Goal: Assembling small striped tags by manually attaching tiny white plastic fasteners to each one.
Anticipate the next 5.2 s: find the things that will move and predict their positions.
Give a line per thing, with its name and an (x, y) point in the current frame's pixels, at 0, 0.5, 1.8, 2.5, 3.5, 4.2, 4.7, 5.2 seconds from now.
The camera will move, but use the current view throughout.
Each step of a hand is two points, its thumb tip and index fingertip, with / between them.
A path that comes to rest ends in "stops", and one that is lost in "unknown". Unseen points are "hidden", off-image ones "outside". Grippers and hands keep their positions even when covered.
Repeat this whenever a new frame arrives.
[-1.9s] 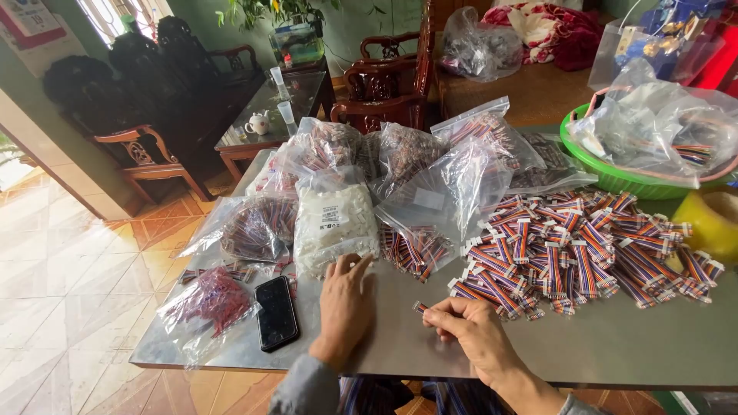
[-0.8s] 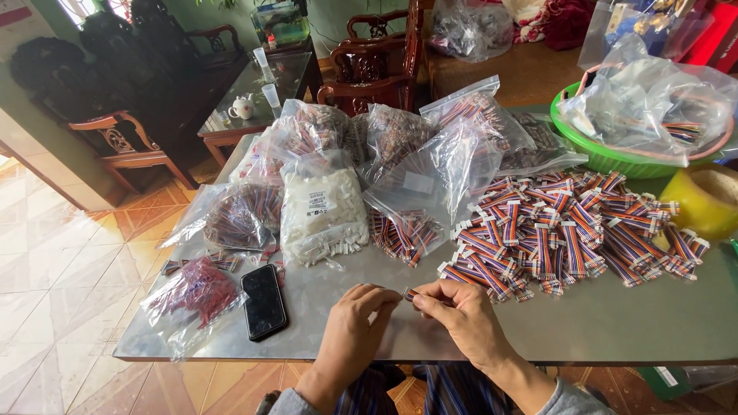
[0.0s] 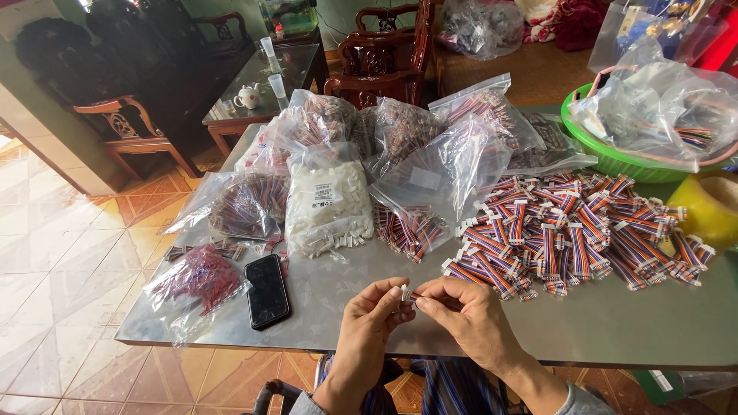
left hand: (399, 291)/(407, 283) (405, 294)/(415, 289) (406, 306)/(415, 298) (408, 307)/(415, 296) (406, 297)/(409, 311) (407, 300)/(406, 319) (403, 294)/(401, 312) (403, 293)/(402, 312)
right hand: (420, 301)/(415, 308) (421, 302)/(422, 317) (420, 313)/(423, 320) (415, 306)/(416, 314) (411, 306)/(411, 318) (407, 310)/(412, 325) stops

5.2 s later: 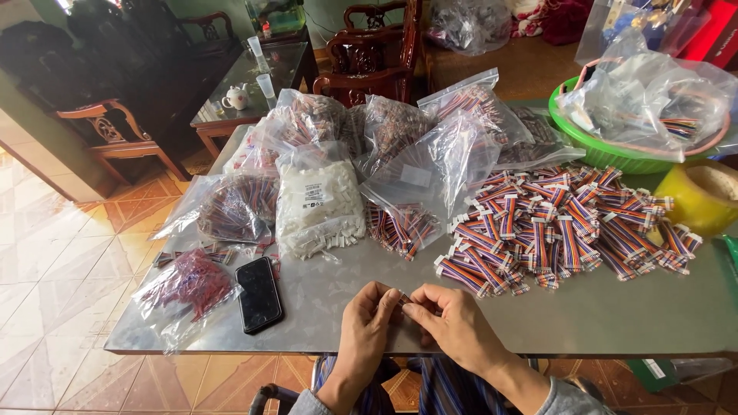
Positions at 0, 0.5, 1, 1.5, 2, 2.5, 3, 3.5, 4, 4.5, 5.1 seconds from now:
striped ribbon cable: (412, 302) (457, 272) (462, 265) (459, 263) (465, 257) (469, 255) hidden hidden hidden hidden hidden
clear zip bag with white label: (431, 172) (431, 172) (431, 172) (444, 166) (426, 151) (418, 146) stops
striped ribbon cable: hidden hidden hidden hidden (376, 277) (376, 277) (358, 286) (427, 303) (426, 290) (430, 312) (420, 334)
tiny white plastic connector: (402, 299) (441, 262) (445, 258) (444, 258) (449, 249) (455, 247) hidden hidden hidden hidden hidden
left hand: (396, 291)/(395, 310) (418, 257)/(392, 248) (388, 258)/(376, 261) (413, 210)/(376, 143) (382, 169)/(379, 181) (353, 236)/(381, 244) (349, 289)/(351, 286) (428, 337)/(413, 323) (417, 316)/(417, 325) (426, 335)/(426, 343) (418, 314)/(412, 316)
right hand: (404, 306)/(409, 322) (457, 262)/(470, 234) (452, 276)/(461, 253) (452, 272)/(455, 250) (451, 266)/(462, 242) (462, 265)/(466, 244) (452, 289)/(456, 279) (420, 301)/(427, 315) (412, 317)/(415, 318) (424, 305)/(431, 310) (409, 325)/(411, 329)

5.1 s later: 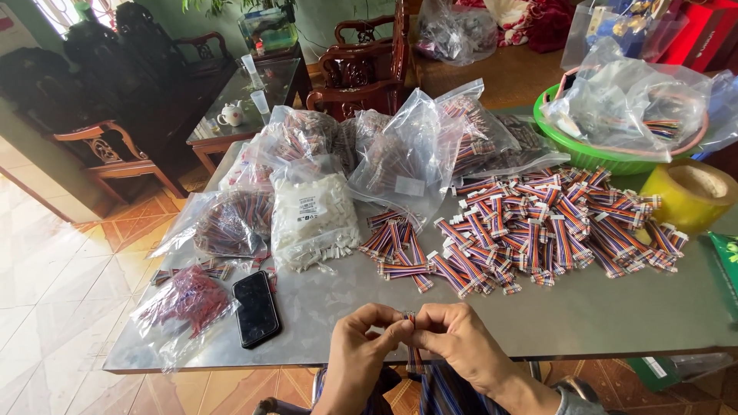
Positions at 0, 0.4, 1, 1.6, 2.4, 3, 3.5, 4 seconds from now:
striped ribbon cable: (413, 344) (418, 350) (428, 354) (405, 322) (420, 304) (420, 305) (422, 309) (420, 315)
tiny white plastic connector: hidden hidden hidden hidden hidden (353, 280) (398, 306) (404, 310)
left hand: (410, 323)/(404, 326) (410, 325)/(412, 327) (418, 321)/(411, 329) (393, 309)/(389, 326) (344, 278)/(355, 267) (366, 277)/(360, 274) (394, 306)/(398, 305) (398, 308)/(403, 301)
right hand: (402, 334)/(404, 339) (405, 333)/(421, 343) (406, 338)/(424, 348) (396, 323)/(394, 332) (417, 307)/(423, 319) (417, 309)/(423, 320) (418, 312)/(414, 316) (414, 317)/(414, 324)

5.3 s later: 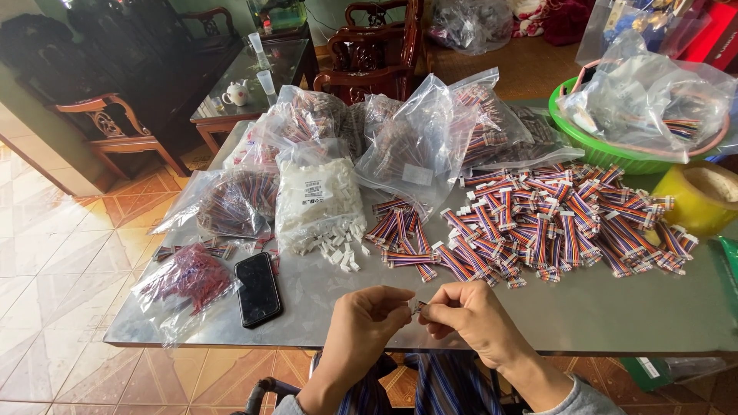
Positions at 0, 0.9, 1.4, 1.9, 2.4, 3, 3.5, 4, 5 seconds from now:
striped ribbon cable: (429, 309) (426, 308) (426, 308) (425, 307) (429, 314) (418, 310) (413, 305) (417, 306) (415, 277)
left hand: (410, 311)/(417, 298) (410, 309)/(415, 301) (407, 309)/(415, 299) (408, 307)/(414, 300) (406, 305)/(413, 295) (398, 296)/(402, 315) (399, 294)/(396, 315) (403, 298)/(401, 317) (418, 292)/(406, 264)
right hand: (419, 309)/(424, 321) (416, 308)/(419, 315) (416, 312)/(422, 322) (416, 309)/(417, 316) (416, 307)/(419, 309) (408, 306)/(408, 317) (402, 311)/(406, 319) (405, 312)/(411, 326) (409, 291)/(407, 295)

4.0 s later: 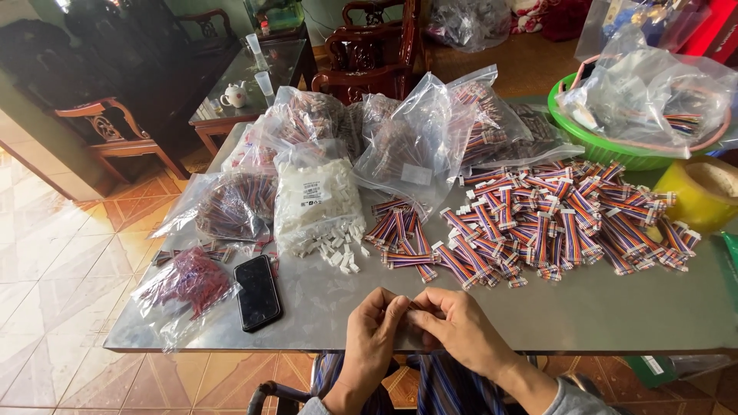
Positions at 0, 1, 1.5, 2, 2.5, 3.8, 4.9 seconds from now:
striped ribbon cable: (417, 307) (415, 277) (414, 263) stops
striped ribbon cable: hidden (419, 267) (420, 306) (418, 334) (413, 306) (425, 287) (425, 298)
tiny white plastic connector: hidden hidden hidden hidden hidden (392, 273) (410, 295)
left hand: (404, 298)/(402, 317) (419, 292)/(406, 264) (420, 331)/(411, 289) (414, 306)/(410, 309) (402, 297)/(400, 305) (394, 278)/(397, 276) (403, 291)/(411, 286)
right hand: (406, 313)/(412, 327) (409, 292)/(408, 295) (411, 300)/(413, 301) (406, 319)/(407, 323) (403, 308)/(403, 315) (422, 286)/(426, 300) (420, 297)/(425, 314)

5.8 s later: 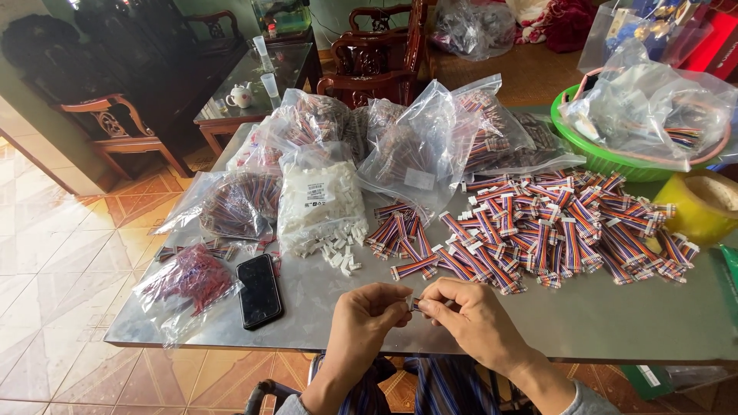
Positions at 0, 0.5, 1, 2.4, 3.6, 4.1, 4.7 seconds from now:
striped ribbon cable: (427, 305) (426, 304) (423, 303) (416, 308) (440, 265) hidden hidden
tiny white plastic connector: (411, 303) (411, 302) (409, 301) hidden (429, 275) hidden hidden
left hand: (407, 305)/(413, 296) (407, 304)/(415, 295) (405, 303)/(410, 292) (406, 303)/(408, 318) (406, 291)/(406, 282) (386, 274)/(402, 260) (412, 306)/(395, 272)
right hand: (422, 304)/(426, 320) (418, 311)/(422, 319) (415, 306)/(416, 315) (408, 310)/(408, 320) (441, 275)/(442, 283) (448, 288)/(452, 269) (406, 305)/(405, 305)

